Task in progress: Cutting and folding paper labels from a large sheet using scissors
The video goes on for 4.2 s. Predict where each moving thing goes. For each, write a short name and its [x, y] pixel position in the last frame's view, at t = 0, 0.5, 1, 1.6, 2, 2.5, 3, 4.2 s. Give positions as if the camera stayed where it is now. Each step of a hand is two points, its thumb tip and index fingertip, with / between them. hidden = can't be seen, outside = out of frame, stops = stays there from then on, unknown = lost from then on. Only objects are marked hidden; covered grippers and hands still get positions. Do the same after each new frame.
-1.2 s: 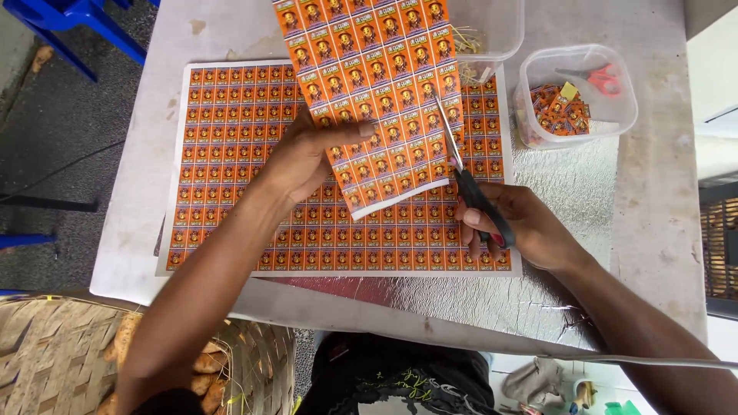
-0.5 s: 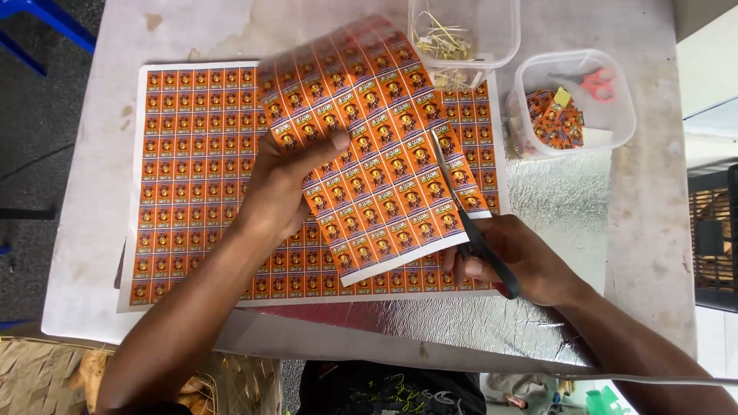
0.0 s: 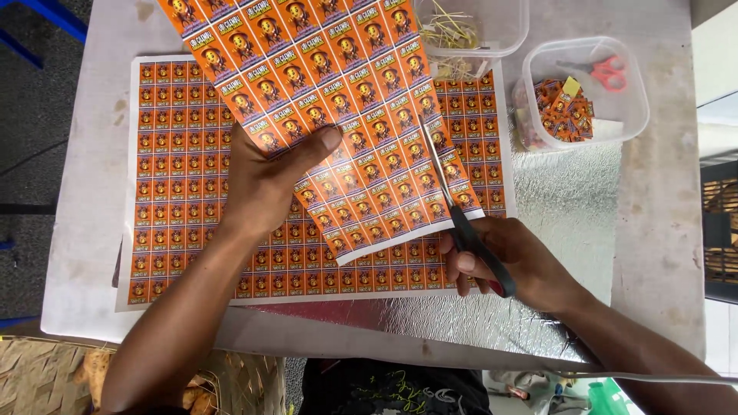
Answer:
narrow orange label sheet: [339, 101] [340, 104] [339, 106] [339, 106] [340, 106] [339, 107] [339, 106] [347, 120]
left hand: [336, 138]/[332, 123] [333, 143]/[330, 120] [335, 138]/[331, 108] [335, 137]/[331, 107] [336, 135]/[331, 103] [334, 139]/[327, 103] [336, 137]/[331, 106] [338, 148]/[329, 120]
right hand: [456, 260]/[444, 256] [453, 260]/[439, 265] [453, 264]/[445, 268] [450, 264]/[445, 273] [449, 263]/[443, 271] [447, 265]/[442, 271] [446, 264]/[439, 269] [451, 267]/[440, 261]

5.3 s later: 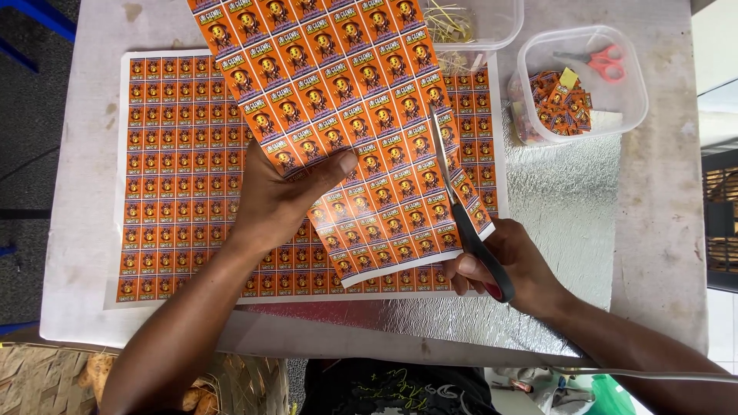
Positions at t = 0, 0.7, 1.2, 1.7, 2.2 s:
right hand: [460, 267]/[459, 266] [459, 264]/[460, 269] [456, 263]/[460, 273] [456, 263]/[454, 271] [450, 265]/[459, 293]

